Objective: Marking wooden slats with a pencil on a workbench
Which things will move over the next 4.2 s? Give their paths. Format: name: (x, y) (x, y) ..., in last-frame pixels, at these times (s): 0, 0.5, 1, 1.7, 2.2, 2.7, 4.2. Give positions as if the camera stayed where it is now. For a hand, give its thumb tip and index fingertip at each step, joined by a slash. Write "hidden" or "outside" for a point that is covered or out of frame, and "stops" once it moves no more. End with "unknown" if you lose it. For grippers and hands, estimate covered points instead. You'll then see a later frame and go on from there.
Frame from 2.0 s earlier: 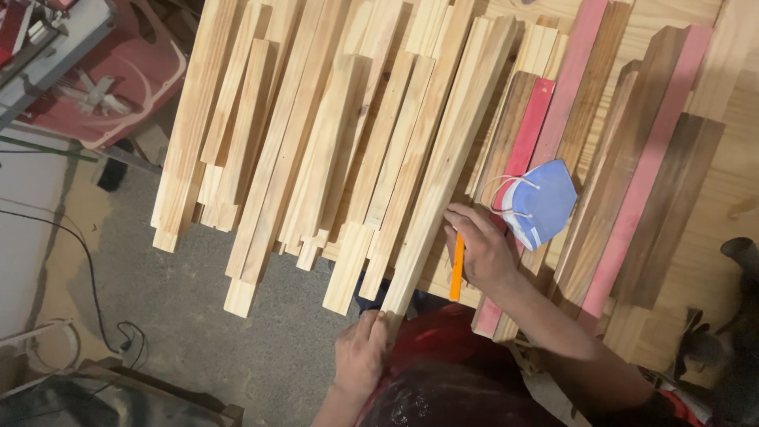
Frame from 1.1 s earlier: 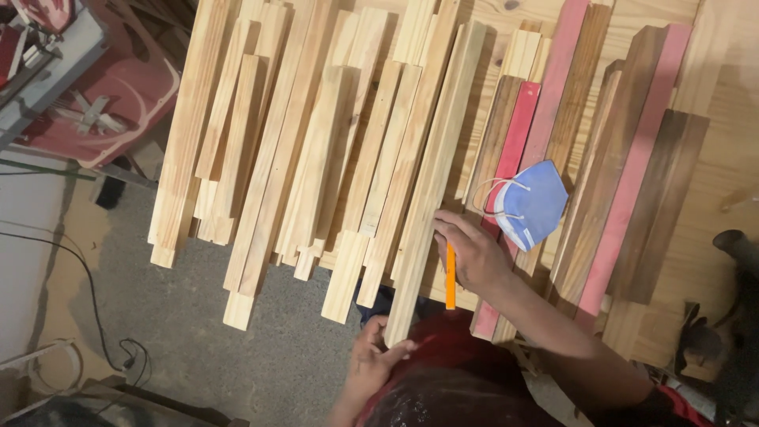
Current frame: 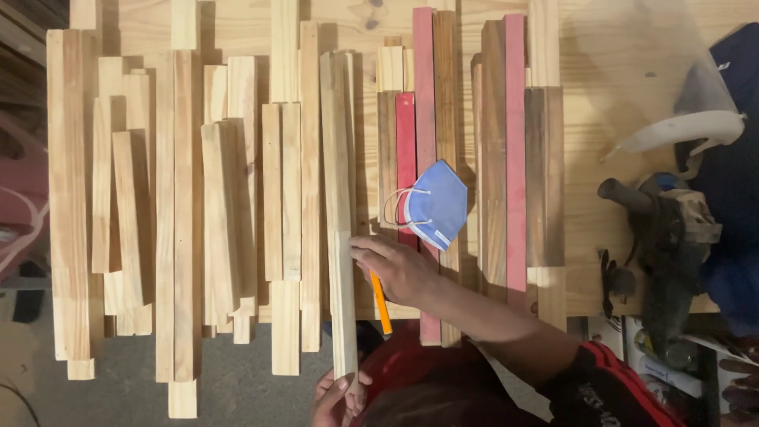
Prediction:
long pale wooden slat: (339, 216) (342, 219) (346, 221) (351, 227) stops
orange carpenter pencil: (379, 300) (381, 300) (380, 300) (371, 287) (369, 295) (415, 95) (378, 35)
left hand: (346, 376)/(368, 376) (359, 378)/(363, 373) (366, 378)/(366, 364) (372, 375)/(359, 367) (369, 375)/(355, 366) (359, 384)/(340, 362) (357, 390)/(338, 365)
right hand: (364, 265)/(355, 255) (363, 265)/(351, 251) (365, 263)/(353, 251) (372, 251)/(355, 240) (370, 260)/(348, 250) (370, 99)/(370, 94) (342, 59)/(351, 57)

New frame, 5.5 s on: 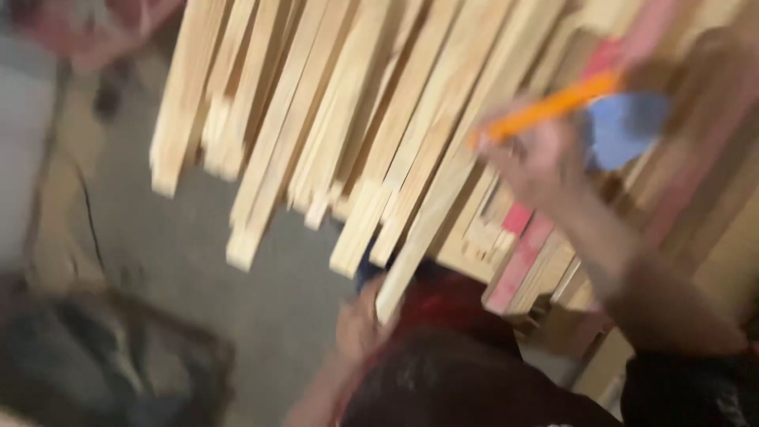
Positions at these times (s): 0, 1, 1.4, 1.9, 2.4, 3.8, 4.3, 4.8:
long pale wooden slat: (470, 154) (456, 183) (448, 177) (453, 174) (468, 169) (470, 139) (477, 145) (477, 145)
orange carpenter pencil: (546, 109) (404, 301) (392, 304) (393, 303) (467, 254) (457, 211) (487, 219) (433, 264)
left hand: (400, 310)/(385, 280) (400, 319)/(384, 285) (397, 317)/(389, 288) (402, 317)/(390, 290) (411, 320)/(398, 311) (391, 303)/(387, 301) unknown
right hand: (479, 136)/(480, 136) (372, 324)/(368, 321) (360, 329)/(353, 321) (362, 328)/(357, 320) (428, 261)/(420, 261) (473, 193)/(464, 169) (479, 194)/(473, 177) (412, 281)/(423, 271)

